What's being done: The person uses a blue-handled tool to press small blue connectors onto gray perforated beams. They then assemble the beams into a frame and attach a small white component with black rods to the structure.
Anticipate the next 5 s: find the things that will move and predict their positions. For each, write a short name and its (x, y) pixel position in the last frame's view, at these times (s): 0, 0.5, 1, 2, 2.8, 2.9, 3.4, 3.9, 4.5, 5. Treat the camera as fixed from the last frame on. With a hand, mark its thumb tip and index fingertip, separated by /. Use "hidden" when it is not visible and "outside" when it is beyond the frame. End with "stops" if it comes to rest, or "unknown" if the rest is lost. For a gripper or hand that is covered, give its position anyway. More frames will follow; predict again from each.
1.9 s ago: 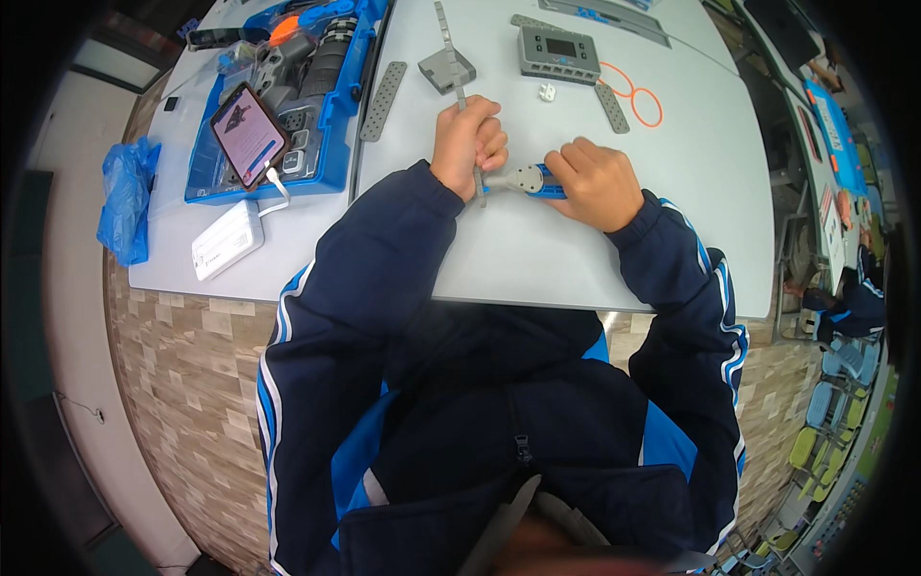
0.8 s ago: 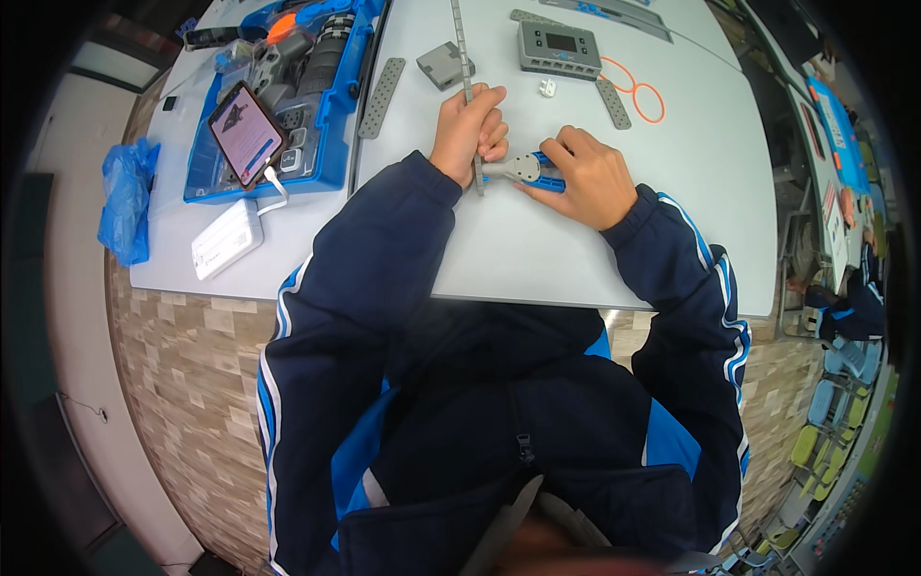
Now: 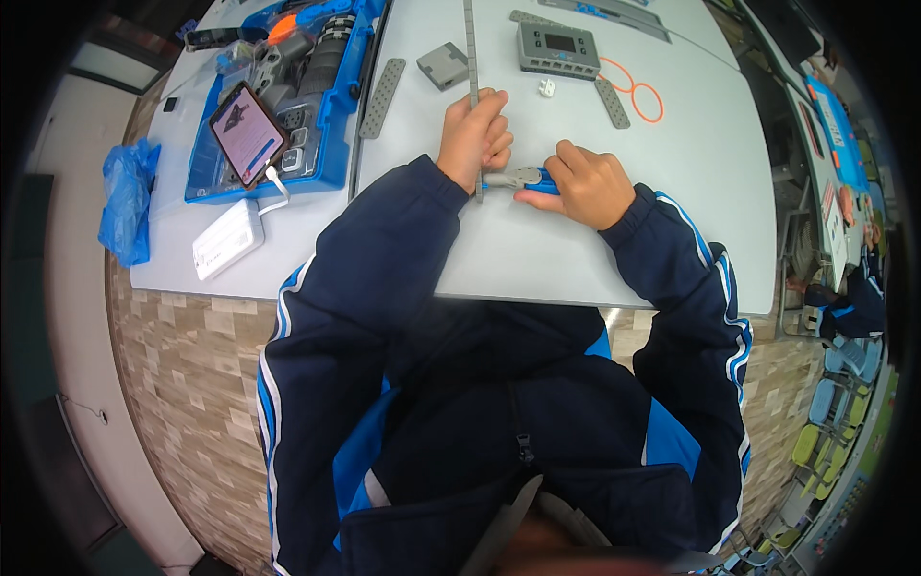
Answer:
blue-handled pliers: (531, 179) (535, 186) (583, 176) (522, 172) (543, 139) (544, 139) (554, 133) stops
long gray perforated beam: (473, 89) (484, 90) (462, 88) (447, 91) (438, 85) (439, 84) (419, 85) stops
left hand: (506, 93)/(484, 116) (512, 105)/(494, 128) (491, 92)/(473, 119) (464, 67)/(467, 110) (437, 70)/(473, 102) (438, 70)/(475, 104) (415, 72)/(461, 101) (407, 74)/(453, 99) (414, 72)/(459, 100) (421, 79)/(465, 108)
right hand: (521, 198)/(564, 177) (525, 205)/(574, 191) (576, 193)/(607, 175) (512, 185)/(519, 157) (516, 166)/(519, 162) (517, 167)/(519, 162) (513, 162)/(513, 155) stops

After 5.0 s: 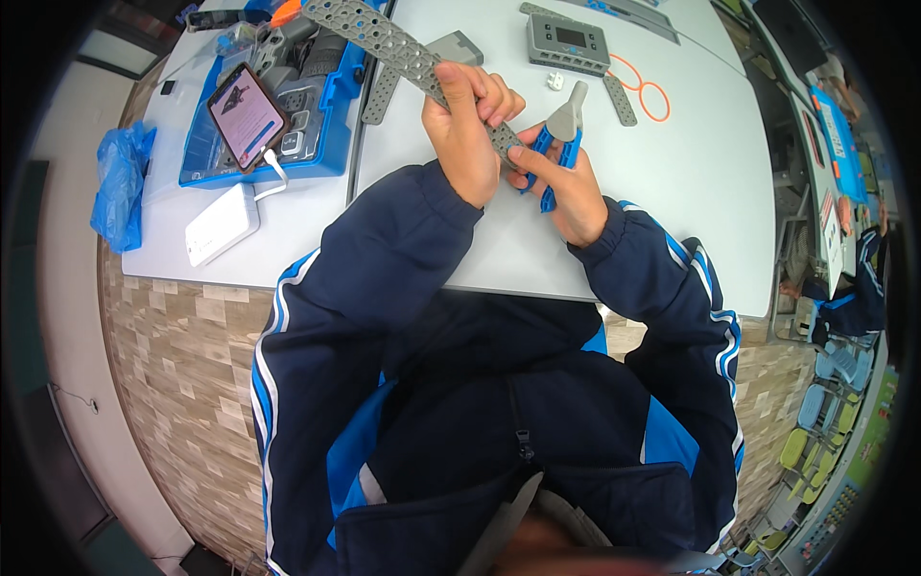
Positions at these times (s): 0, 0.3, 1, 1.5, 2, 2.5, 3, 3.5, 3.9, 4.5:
blue-handled pliers: (563, 130) (564, 132) (550, 142) (547, 137) (545, 150) (540, 161) (565, 157) (655, 54) (643, 21) (651, 21)
long gray perforated beam: (423, 69) (445, 67) (471, 66) (468, 67) (444, 81) (461, 85) (440, 80) (484, 92) stops
small blue connector pin: hidden hidden hidden hidden (484, 154) (486, 167) (512, 153) (629, 23) (609, 11) hidden
small blue connector pin: hidden hidden hidden hidden (481, 148) (468, 151) (456, 154) hidden hidden hidden
left hand: (433, 63)/(476, 96) (449, 48)/(484, 91) (485, 51)/(501, 98) (479, 52)/(496, 98) (455, 39)/(443, 90) (481, 53)/(460, 101) (465, 49)/(441, 93) (510, 72)/(481, 115) (517, 78)/(489, 120) (522, 81)/(495, 118)
right hand: (515, 149)/(516, 142) (512, 153)/(521, 145) (514, 165)/(519, 155) (515, 164)/(522, 151) (549, 166)/(553, 135) (550, 175)/(548, 139) (568, 164)/(579, 150) (647, 64)/(664, 71) (658, 23)/(660, 18) (668, 15)/(664, 7)

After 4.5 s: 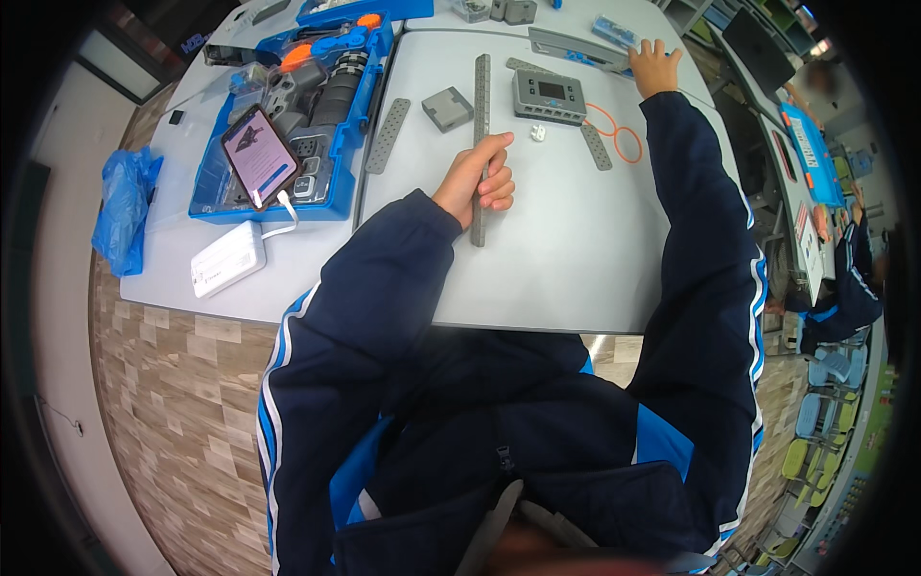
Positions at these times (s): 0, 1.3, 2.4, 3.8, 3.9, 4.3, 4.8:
blue-handled pliers: (625, 66) (528, 204) (580, 168) (624, 71) (625, 73) (620, 76) (610, 74)
long gray perforated beam: (481, 145) (456, 140) (464, 142) (481, 144) stops
small blue connector pin: hidden (480, 214) (536, 156) (591, 62) (592, 66) hidden hidden
left hand: (509, 135)/(485, 169) (477, 118)/(458, 160) (483, 122)/(462, 162) (509, 132)/(481, 168) (509, 132)/(481, 168) unknown
right hand: (641, 59)/(637, 51) (546, 201)/(535, 182) (584, 171)/(595, 163) (642, 76)/(631, 65) (643, 81)/(631, 68) (635, 77)/(630, 74) (623, 76)/(620, 71)

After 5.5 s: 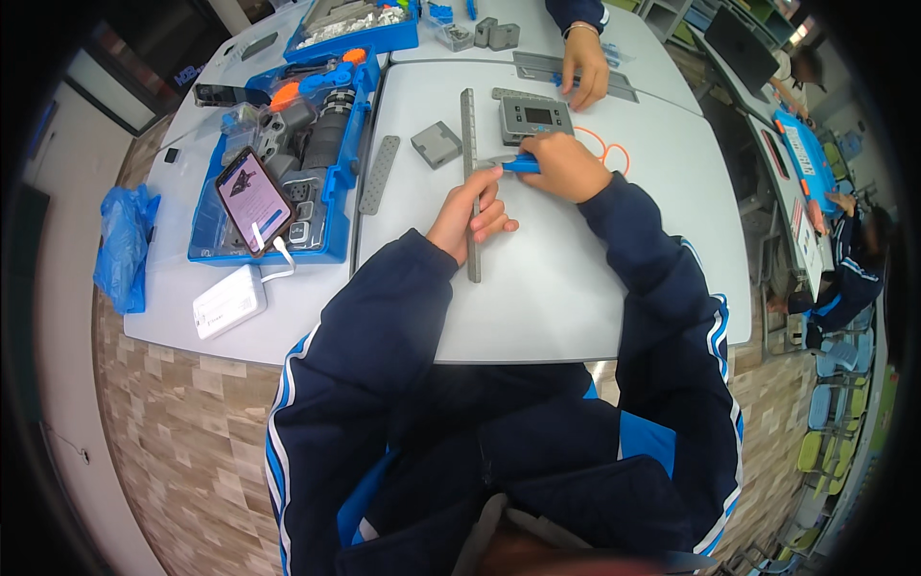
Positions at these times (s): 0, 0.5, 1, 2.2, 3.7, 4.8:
blue-handled pliers: (515, 163) (639, 98) (631, 86) (632, 107) (587, 152) (558, 198)
left hand: (497, 165)/(475, 203) (501, 165)/(478, 202) (498, 163)/(481, 201) (477, 171)/(456, 154) (544, 208)/(544, 176) (507, 192)/(513, 191)
right hand: (527, 172)/(529, 157) (624, 104)/(626, 107) (614, 82)/(620, 89) (616, 125)/(620, 114) (565, 182)/(553, 161) (572, 212)/(572, 178)

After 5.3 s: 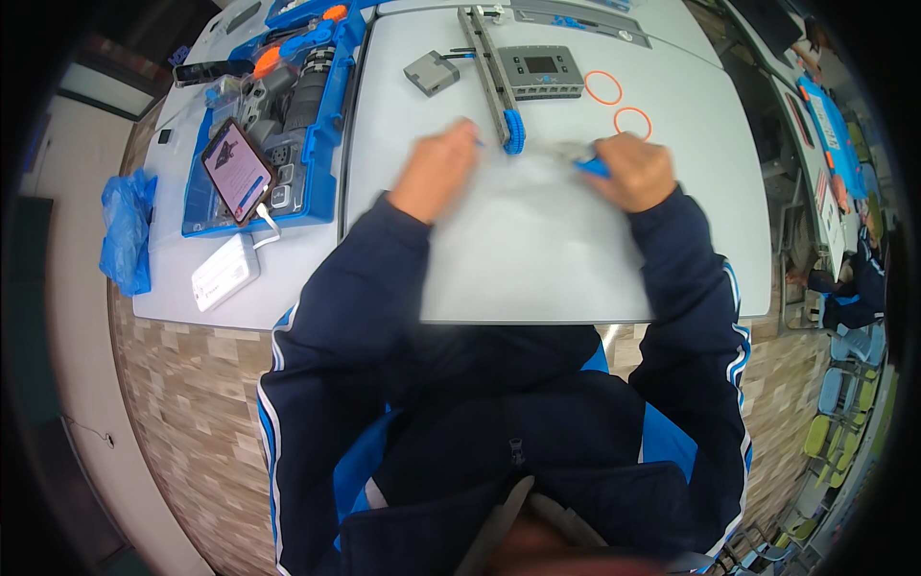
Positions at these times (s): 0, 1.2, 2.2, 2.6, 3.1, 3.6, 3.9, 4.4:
blue-handled pliers: (580, 156) (555, 171) (569, 171) (607, 132) (629, 44) (615, 26) (614, 24) (606, 27)
small blue connector pin: hidden hidden (515, 165) (570, 108) (597, 28) hidden hidden hidden
left hand: (478, 124)/(470, 141) (501, 143)/(491, 164) (505, 154)/(495, 174) (484, 130)/(483, 159) (518, 110)/(511, 114) (525, 7)/(527, 3) (535, 25)/(542, 17) (566, 8)/(568, 9)
right hand: (587, 164)/(602, 150) (559, 182)/(579, 168) (578, 180)/(597, 169) (599, 145)/(627, 145) (624, 57)/(648, 61) (627, 29)/(625, 21) (633, 25)/(624, 15) (619, 41)/(605, 19)

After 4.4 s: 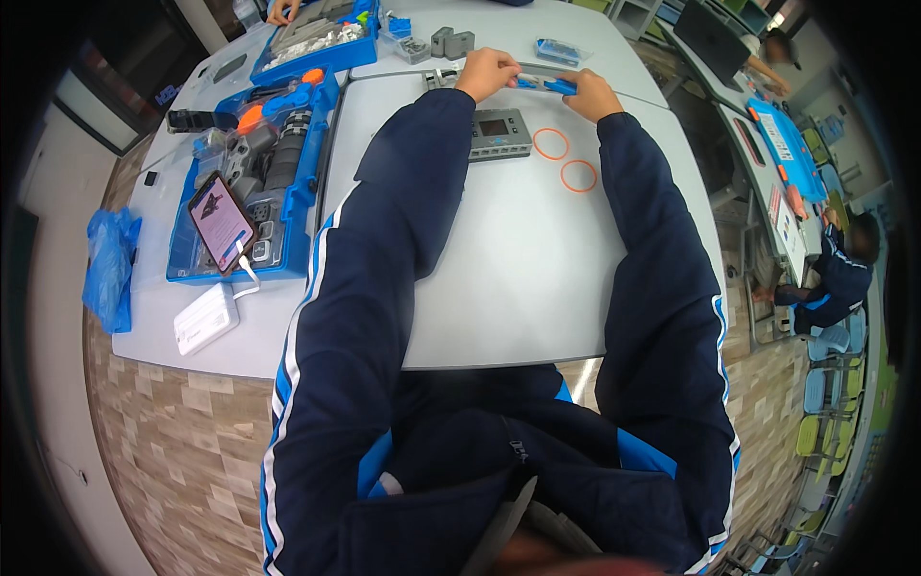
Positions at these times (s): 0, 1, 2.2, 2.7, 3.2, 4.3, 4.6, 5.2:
blue-handled pliers: (554, 85) (595, 127) stops
gray double-beam frame with blue gears: (440, 150) (440, 150) (463, 265) (453, 265) (461, 307) (444, 295) (443, 293) (442, 301)
left hand: (519, 69)/(520, 70) (433, 150)/(430, 149) (472, 274)/(489, 237) (481, 142)/(497, 165) (479, 203)/(482, 211) (453, 184)/(466, 193) (443, 179)/(462, 194) (458, 187)/(464, 208)
right hand: (568, 96)/(556, 76) (515, 141)/(514, 147) (530, 150)/(503, 152) (503, 157)/(488, 170) (502, 204)/(489, 214) (495, 77)/(504, 78) (481, 164)/(482, 158) (480, 210)/(488, 209)

